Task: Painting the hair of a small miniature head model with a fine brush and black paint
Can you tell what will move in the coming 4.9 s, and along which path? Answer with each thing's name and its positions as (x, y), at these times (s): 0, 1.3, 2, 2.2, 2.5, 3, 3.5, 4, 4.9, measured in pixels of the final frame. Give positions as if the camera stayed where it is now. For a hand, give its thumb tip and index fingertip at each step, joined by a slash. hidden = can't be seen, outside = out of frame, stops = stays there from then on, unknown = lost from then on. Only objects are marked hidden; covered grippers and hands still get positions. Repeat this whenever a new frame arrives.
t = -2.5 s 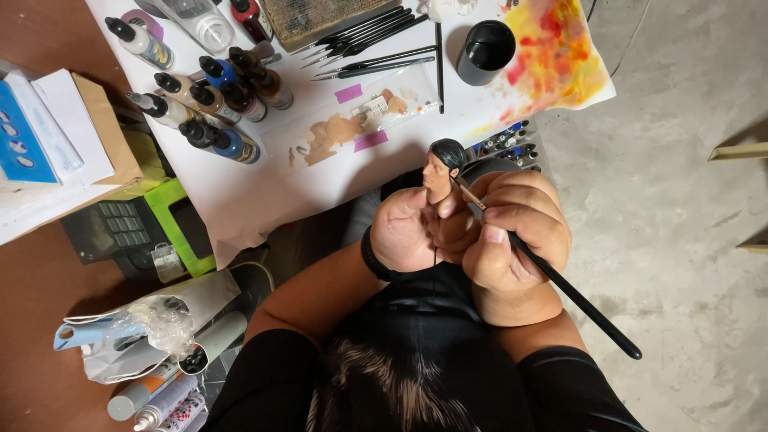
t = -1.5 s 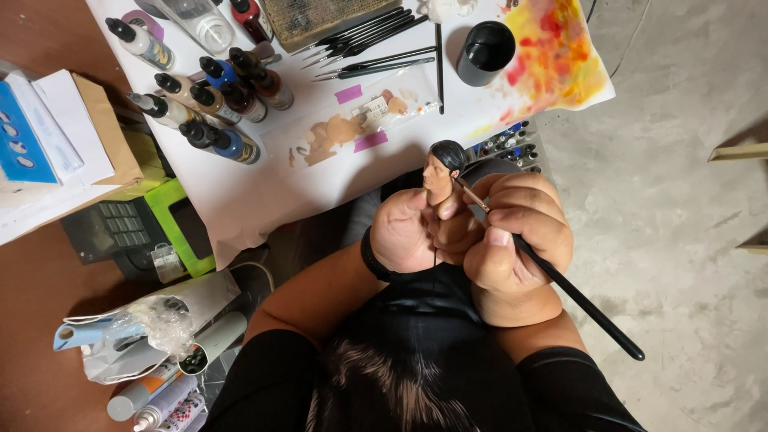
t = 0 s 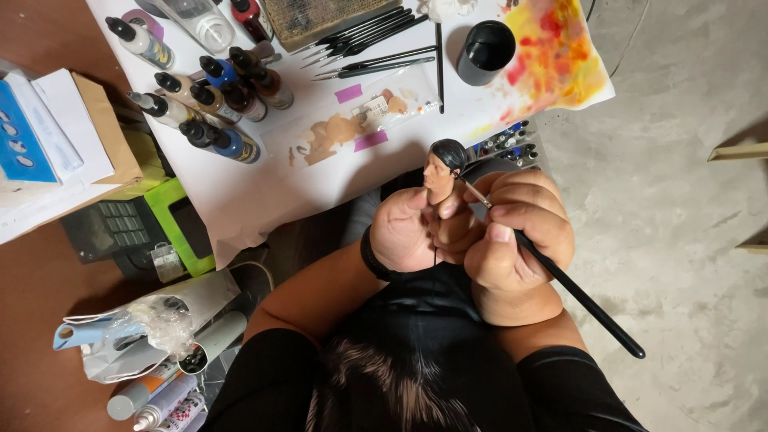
long black-handled fine paintbrush: (552, 269) (551, 266) (539, 286) (541, 284) (540, 279) stops
right hand: (496, 224)/(492, 217) (496, 219)/(495, 215) (484, 240)/(483, 233) (487, 237)/(484, 230) (484, 230)/(484, 223) stops

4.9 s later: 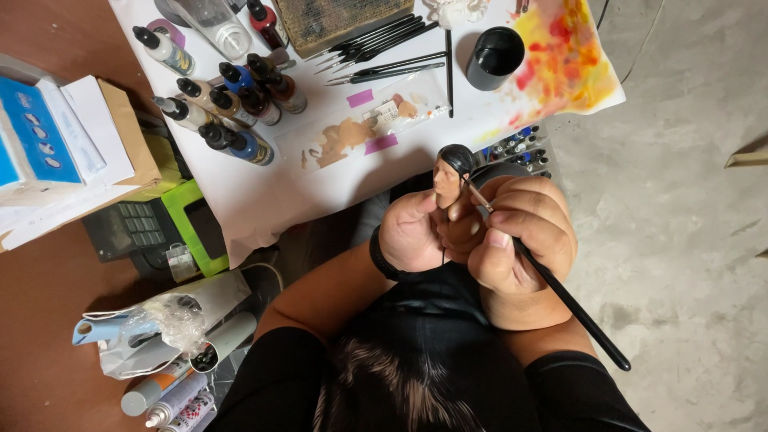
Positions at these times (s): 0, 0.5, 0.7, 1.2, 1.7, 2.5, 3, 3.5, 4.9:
right hand: (494, 228)/(492, 222) (496, 224)/(495, 218) (500, 228)/(499, 222) (507, 230)/(505, 222) (500, 219)/(499, 213) stops

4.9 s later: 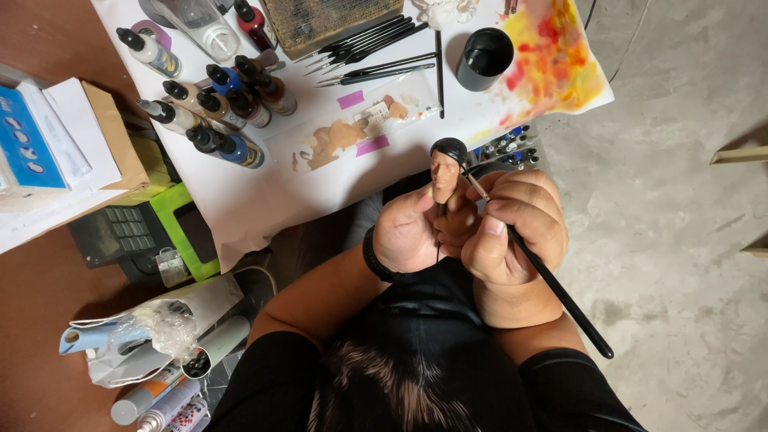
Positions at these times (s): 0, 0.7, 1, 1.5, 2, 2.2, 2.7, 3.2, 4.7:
miniature head model with black hair: (446, 168) (446, 168) (446, 168) (446, 167) (446, 168) (446, 169) (446, 168) (446, 168) (398, 140)
long black-handled fine paintbrush: (538, 264) (539, 264) (535, 261) (537, 260) (538, 263) (534, 262) (533, 259) (538, 262) (599, 214)
left hand: (429, 196)/(441, 210) (431, 195)/(445, 208) (429, 194)/(433, 206) (429, 193)/(435, 206) (430, 194)/(448, 207) (429, 195)/(438, 209) (428, 192)/(428, 207) (428, 194)/(437, 211) (390, 163)/(414, 171)
right hand: (493, 214)/(492, 209) (494, 220)/(492, 214) (487, 214)/(486, 208) (492, 214)/(491, 208) (493, 220)/(494, 213) (488, 219)/(488, 212) (489, 214)/(487, 209) (489, 214)/(487, 209) (569, 185)/(560, 173)

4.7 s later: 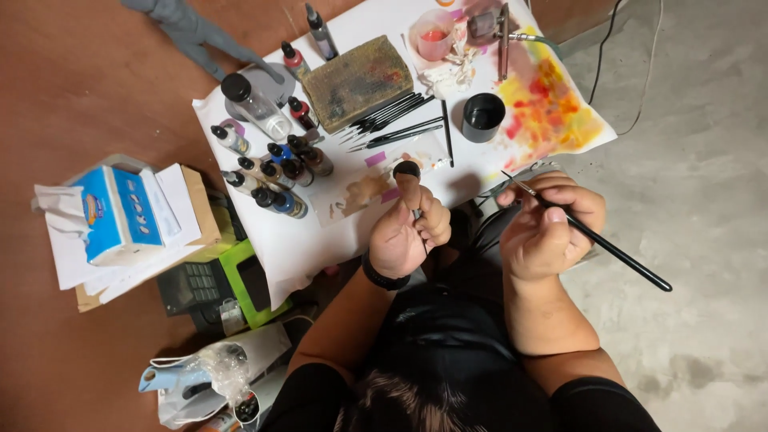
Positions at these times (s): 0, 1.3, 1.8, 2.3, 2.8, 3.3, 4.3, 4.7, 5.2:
miniature head model with black hair: (408, 182) (451, 207) stops
long black-handled fine paintbrush: (587, 230) (548, 276) stops
left hand: (403, 201)/(424, 207) (440, 231)/(466, 239) stops
right hand: (555, 206)/(547, 198) (498, 245)/(500, 239) stops

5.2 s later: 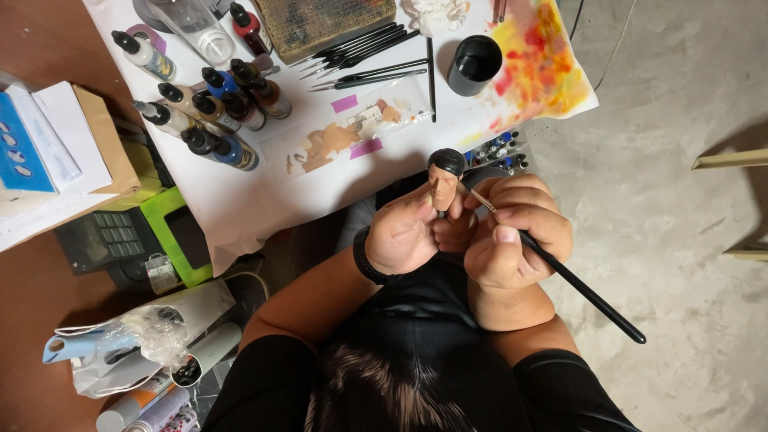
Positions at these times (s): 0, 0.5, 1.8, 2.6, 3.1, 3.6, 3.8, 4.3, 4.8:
left hand: (429, 202)/(459, 215) (428, 201)/(457, 215) (428, 203)/(458, 215) (423, 194)/(448, 210) stops
right hand: (501, 225)/(497, 217) (500, 225)/(499, 217) (499, 224)/(496, 219) (504, 232)/(501, 226) (495, 234)/(492, 228) (484, 223)/(482, 221) stops

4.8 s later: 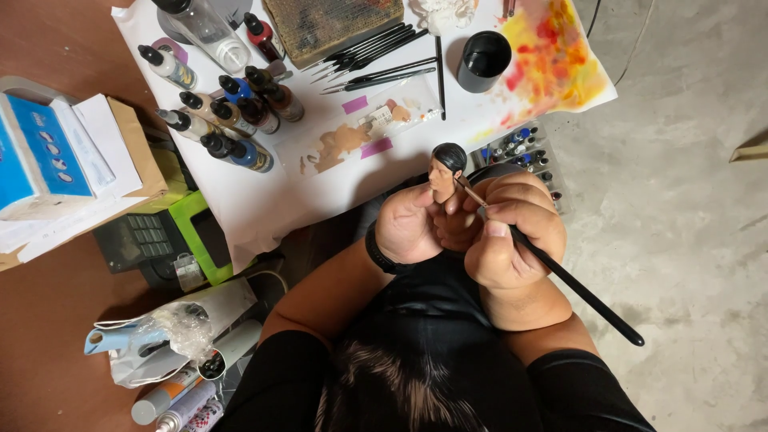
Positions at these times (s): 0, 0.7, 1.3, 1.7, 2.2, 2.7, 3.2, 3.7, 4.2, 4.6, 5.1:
miniature head model with black hair: (445, 172) (446, 172) (445, 171) (446, 172) (446, 171) (446, 171) (447, 171) (447, 171) (440, 163) (446, 153) (453, 154)
left hand: (426, 191)/(450, 207) (425, 193)/(449, 209) (427, 192)/(452, 208) (427, 192)/(452, 207) (428, 192)/(451, 208) (428, 191)/(452, 206) (428, 191)/(452, 205) (428, 191)/(452, 207) (423, 185)/(444, 199) (425, 182)/(441, 193) (433, 177)/(449, 192)
right hand: (491, 217)/(488, 213) (494, 217)/(490, 212) (495, 216)/(491, 212) (494, 214)/(490, 210) (494, 212)/(491, 207) (495, 212)/(492, 208) (495, 209)/(491, 210) (498, 213)/(494, 209) (508, 228)/(503, 221) (501, 213)/(495, 210) (498, 207)/(494, 203)

